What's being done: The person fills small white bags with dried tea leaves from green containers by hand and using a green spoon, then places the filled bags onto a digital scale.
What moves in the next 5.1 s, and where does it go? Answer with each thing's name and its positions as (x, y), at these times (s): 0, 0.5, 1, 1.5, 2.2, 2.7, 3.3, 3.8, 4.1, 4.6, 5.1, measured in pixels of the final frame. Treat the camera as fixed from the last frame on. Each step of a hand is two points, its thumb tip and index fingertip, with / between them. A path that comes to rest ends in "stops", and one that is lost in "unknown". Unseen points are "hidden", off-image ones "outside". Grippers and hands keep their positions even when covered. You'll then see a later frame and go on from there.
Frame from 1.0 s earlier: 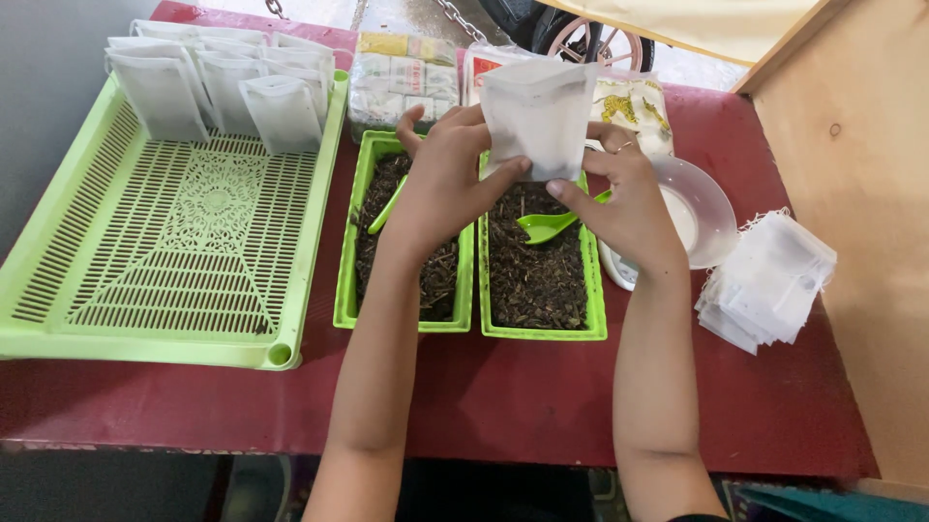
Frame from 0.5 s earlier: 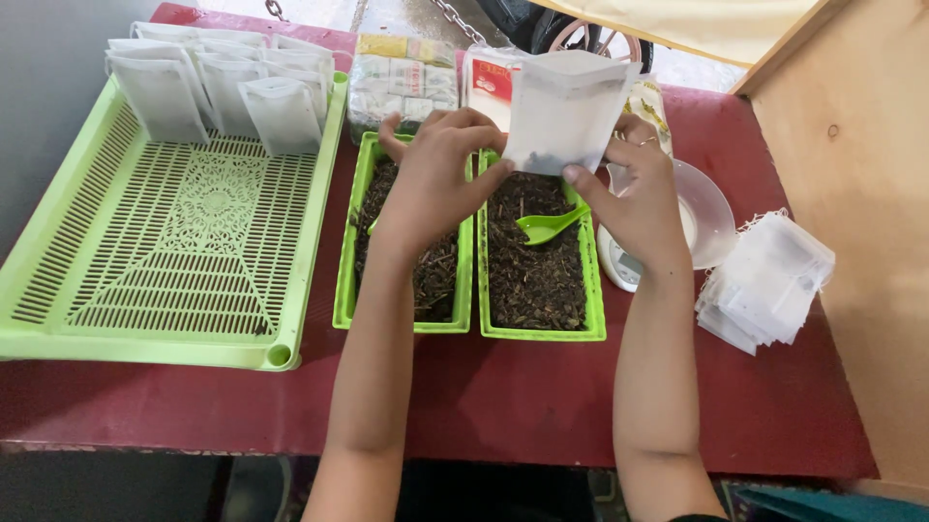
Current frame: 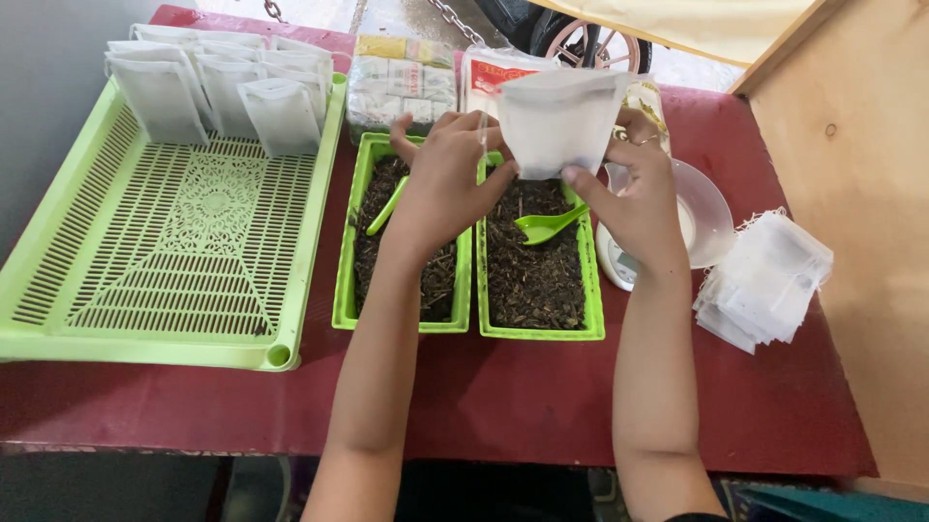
small white tea filter bag: (560, 123) (553, 127) (561, 116) (559, 116) (566, 140) (553, 171) (547, 195) (548, 195) (526, 173) (528, 186) (534, 188)
left hand: (509, 165)/(511, 165) (535, 185)/(529, 170) (525, 175)/(524, 175) (533, 189)/(528, 166) (531, 189)/(527, 178) (533, 168)/(521, 164) (555, 188)/(544, 160) (533, 167)/(525, 165) (516, 154)/(511, 149) (522, 163)/(523, 155) (533, 175)/(532, 155)
right hand: (567, 176)/(572, 156) (547, 184)/(551, 166) (538, 178)/(549, 180) (546, 174)/(554, 157) (558, 168)/(556, 175) (551, 189)/(553, 165) (546, 181)/(562, 172) (533, 170)/(558, 174) (573, 158)/(549, 138) (553, 177)/(552, 156) (554, 170)/(566, 164)

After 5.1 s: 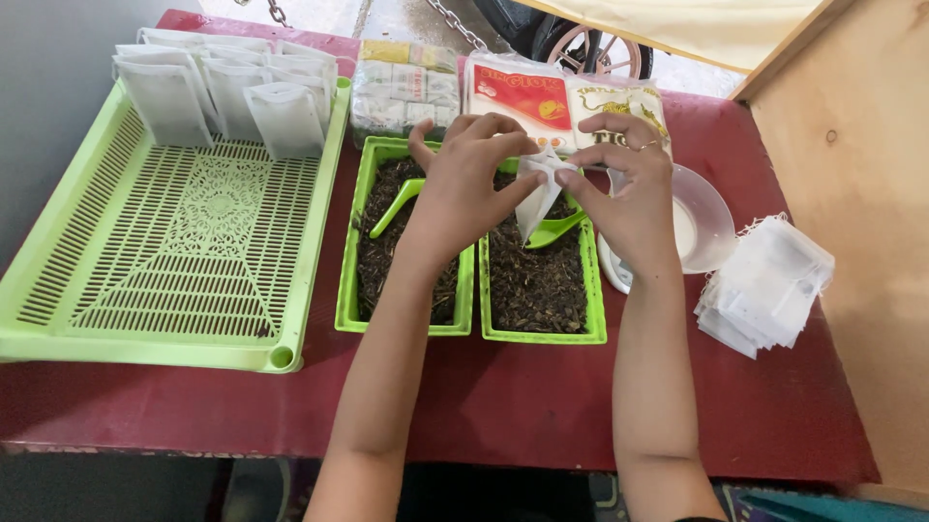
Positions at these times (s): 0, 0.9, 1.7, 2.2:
small white tea filter bag: (537, 191) (544, 185) (521, 165) (524, 165)
green plastic spoon: (556, 229) (556, 229) (556, 229) (531, 210)
left hand: (536, 178)/(535, 159) (558, 229)/(548, 157) (500, 198)/(486, 167) (505, 196)/(490, 163)
right hand: (558, 174)/(569, 168) (572, 171)/(574, 162) (590, 201)/(599, 186) (560, 195)/(570, 193)

